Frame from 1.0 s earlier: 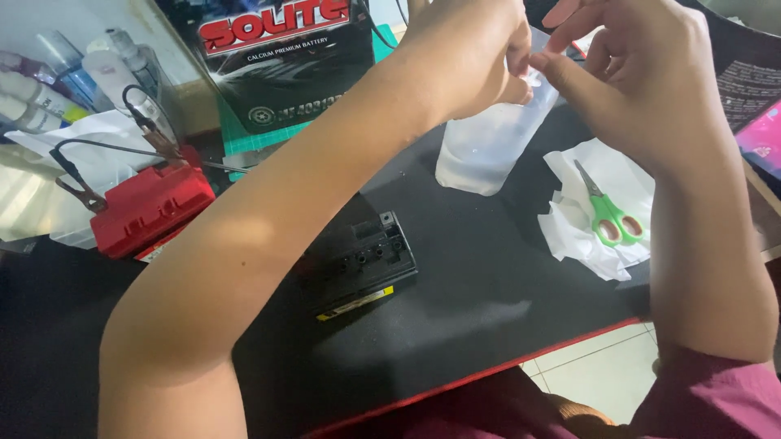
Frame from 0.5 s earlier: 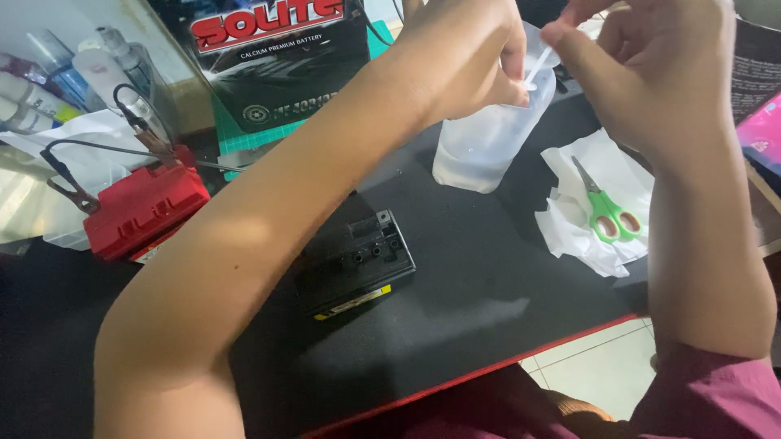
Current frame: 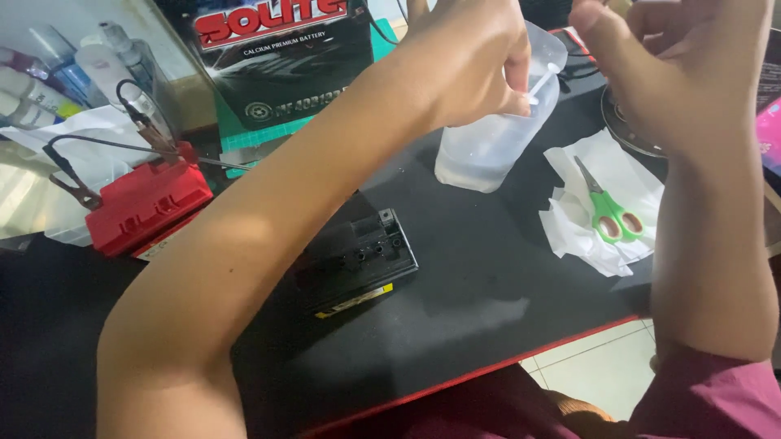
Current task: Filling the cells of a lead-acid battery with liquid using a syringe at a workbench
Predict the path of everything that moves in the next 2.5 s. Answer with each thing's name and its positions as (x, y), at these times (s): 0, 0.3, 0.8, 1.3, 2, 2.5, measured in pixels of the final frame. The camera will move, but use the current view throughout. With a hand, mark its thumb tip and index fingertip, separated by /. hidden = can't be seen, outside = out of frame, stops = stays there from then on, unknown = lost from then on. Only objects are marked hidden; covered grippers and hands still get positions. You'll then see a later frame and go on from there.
right hand: outside/(618, 31) (542, 72)/(554, 59) (610, 5)/(625, 76) (547, 63)/(567, 50) outside/(676, 43) (579, 20)/(590, 48)

